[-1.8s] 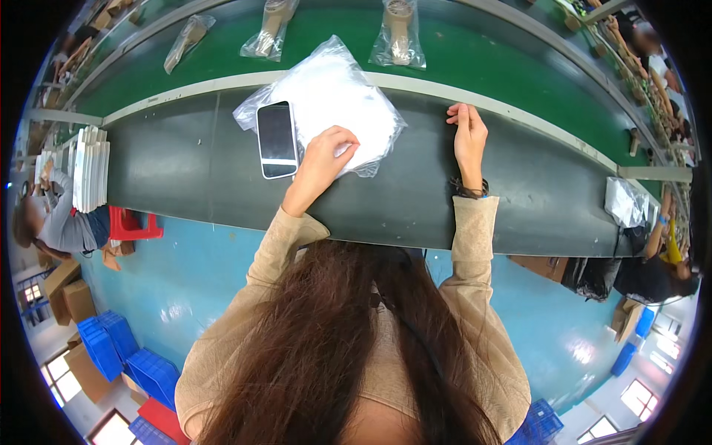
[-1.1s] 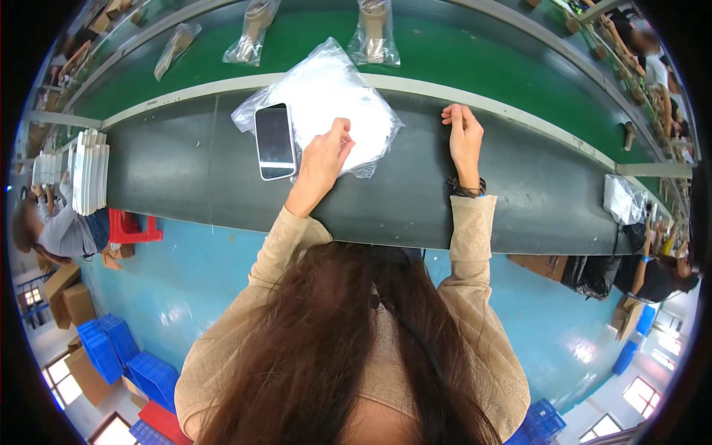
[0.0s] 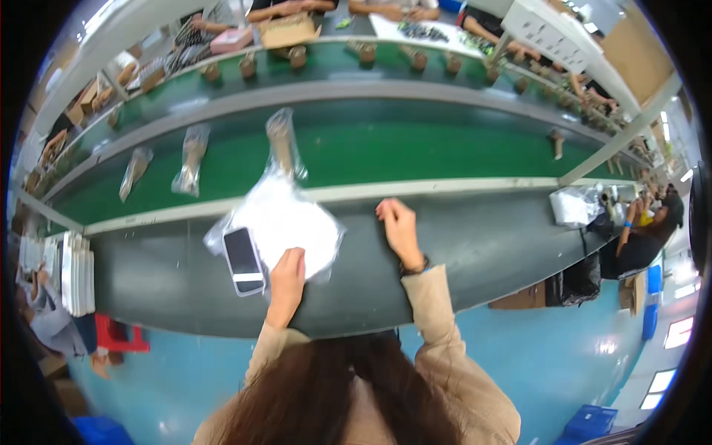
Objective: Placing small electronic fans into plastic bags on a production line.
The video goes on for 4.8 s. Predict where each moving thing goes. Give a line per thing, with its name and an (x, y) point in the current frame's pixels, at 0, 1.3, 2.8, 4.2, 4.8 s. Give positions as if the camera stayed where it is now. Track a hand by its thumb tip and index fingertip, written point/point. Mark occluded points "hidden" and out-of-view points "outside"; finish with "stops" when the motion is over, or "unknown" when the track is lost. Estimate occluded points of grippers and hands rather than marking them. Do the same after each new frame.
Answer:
left hand: (302, 259)/(303, 253) (318, 249)/(320, 241) (318, 248)/(315, 236) (325, 248)/(323, 240) (332, 250)/(329, 246)
right hand: (384, 203)/(380, 211) (346, 219)/(348, 215) (374, 200)/(369, 213) (380, 204)/(377, 215) (378, 207)/(378, 217)

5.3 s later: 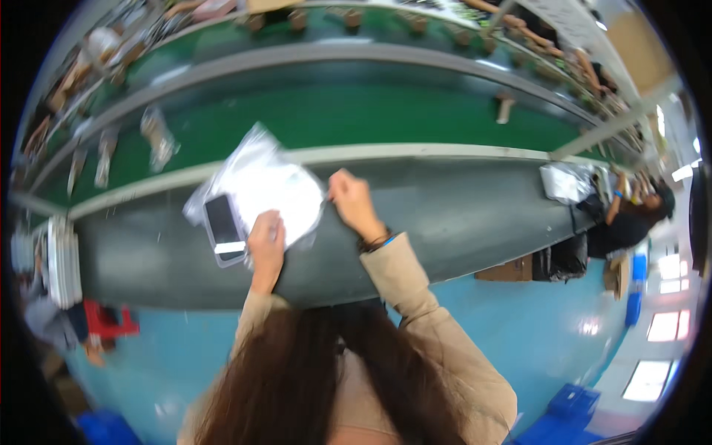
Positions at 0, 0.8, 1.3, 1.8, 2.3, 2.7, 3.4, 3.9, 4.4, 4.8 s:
beige handheld fan: (504, 108) (504, 108) (499, 116) (495, 122) (369, 191) (304, 213) (283, 196) (288, 216) (261, 197) (339, 126)
clear plastic bag: hidden hidden hidden hidden hidden hidden (315, 207) (304, 226) (253, 214) (336, 119)
left hand: (282, 220)/(280, 213) (283, 222)/(277, 210) (278, 229)/(274, 217) (285, 226)/(281, 213) (283, 220)/(278, 198) (280, 224)/(278, 192) (248, 195)/(260, 167) (258, 196)/(268, 174) (251, 172)/(251, 151) (265, 197)/(267, 188)
right hand: (337, 178)/(336, 188) (364, 157)/(364, 167) (475, 92)/(496, 88) (491, 99)/(504, 87) (393, 198)/(400, 169) (301, 232)/(319, 192) (288, 188)/(291, 174) (298, 206)/(295, 201) (276, 179)/(276, 178) (367, 78)/(365, 84)

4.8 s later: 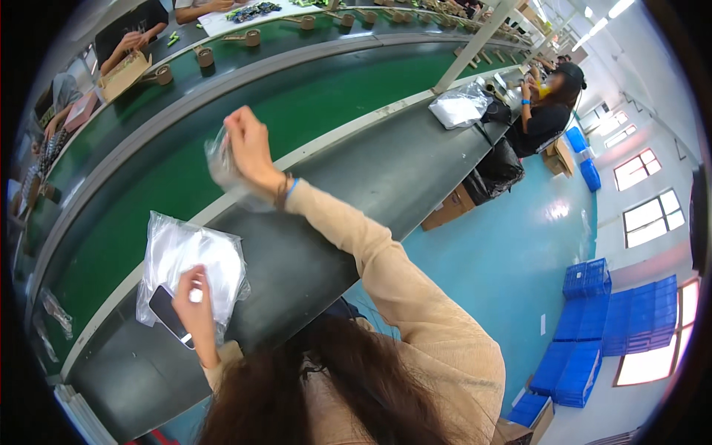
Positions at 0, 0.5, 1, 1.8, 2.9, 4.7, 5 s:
beige handheld fan: (230, 172) (239, 124) (101, 231) stops
clear plastic bag: (226, 167) (240, 134) (99, 239) stops
left hand: (200, 276)/(198, 267) (232, 288)/(225, 278) (205, 277)/(202, 275) (204, 277)/(201, 275) (214, 282)/(212, 275) stops
right hand: (228, 120)/(229, 126) (236, 85)/(242, 86) (245, 175)/(245, 169) (256, 191)/(255, 192) (263, 199)/(263, 201) (261, 202)/(261, 203) (259, 203)/(260, 206)

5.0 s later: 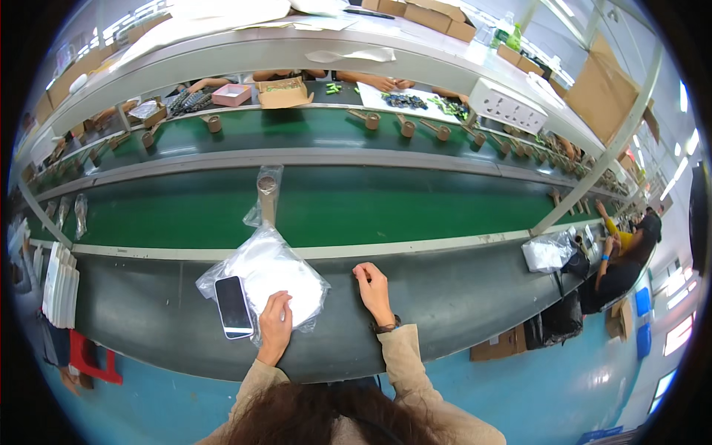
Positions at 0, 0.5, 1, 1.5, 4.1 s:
right hand: (357, 267)/(356, 270) (355, 272)/(357, 280) (355, 274)/(357, 283) (354, 276)/(356, 284) (353, 274)/(351, 285)

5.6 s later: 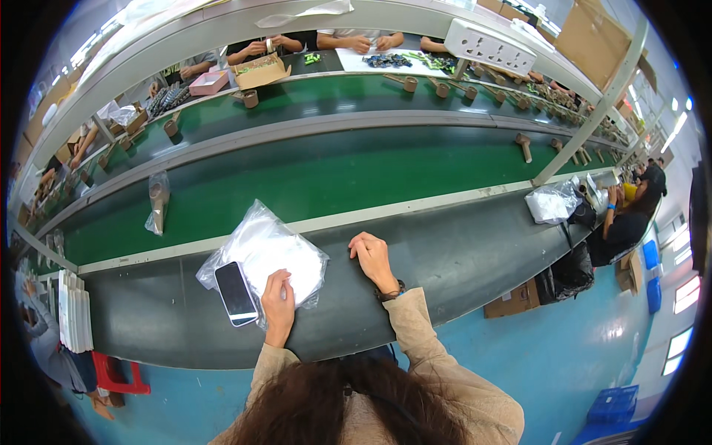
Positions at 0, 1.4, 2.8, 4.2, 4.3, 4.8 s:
beige handheld fan: (524, 147) (524, 147) (524, 147) hidden hidden (480, 133)
left hand: (285, 283)/(287, 275) (283, 282)/(285, 274) (293, 284)/(296, 274) (270, 307)/(277, 292) (270, 309)/(276, 294) (279, 297)/(284, 283)
right hand: (357, 242)/(353, 254) (360, 241)/(350, 248) (356, 245)/(349, 251) (485, 135)/(489, 129) (485, 135)/(488, 129) (478, 134)/(491, 117)

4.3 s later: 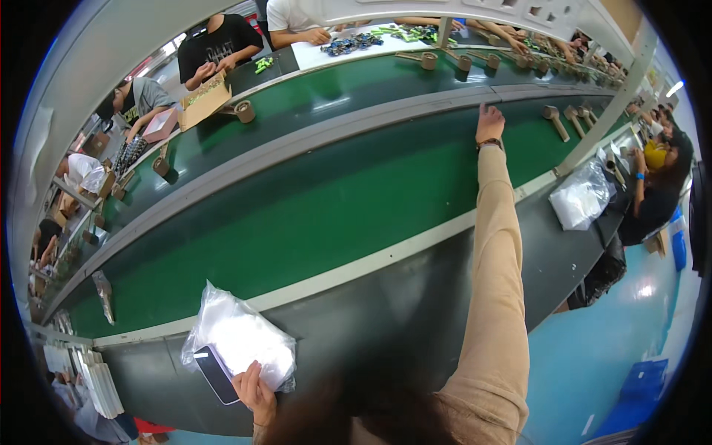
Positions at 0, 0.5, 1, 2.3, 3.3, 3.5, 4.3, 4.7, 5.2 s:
beige handheld fan: hidden (476, 121) (262, 413) (226, 392) (295, 204) (264, 228) stops
clear plastic bag: hidden hidden hidden (252, 372) (300, 209) (270, 233) stops
beige handheld fan: (555, 121) (555, 121) (555, 121) (555, 121) (555, 121) (555, 121) (555, 121) (555, 121) (516, 143)
left hand: (257, 380)/(258, 366) (261, 370)/(261, 358) (263, 359)/(262, 343) (218, 339)/(215, 321) (289, 358)/(280, 347) (284, 358)/(279, 355) (269, 354)/(268, 349) (269, 361)/(264, 350) (265, 373)/(260, 361)
right hand: (484, 115)/(486, 107) (475, 119)/(487, 94) (329, 359)/(346, 325) (252, 338)/(254, 337) (295, 151)/(301, 144) (319, 203)/(321, 193) (402, 279)/(398, 276) (502, 149)/(511, 147) (499, 124)/(495, 114)

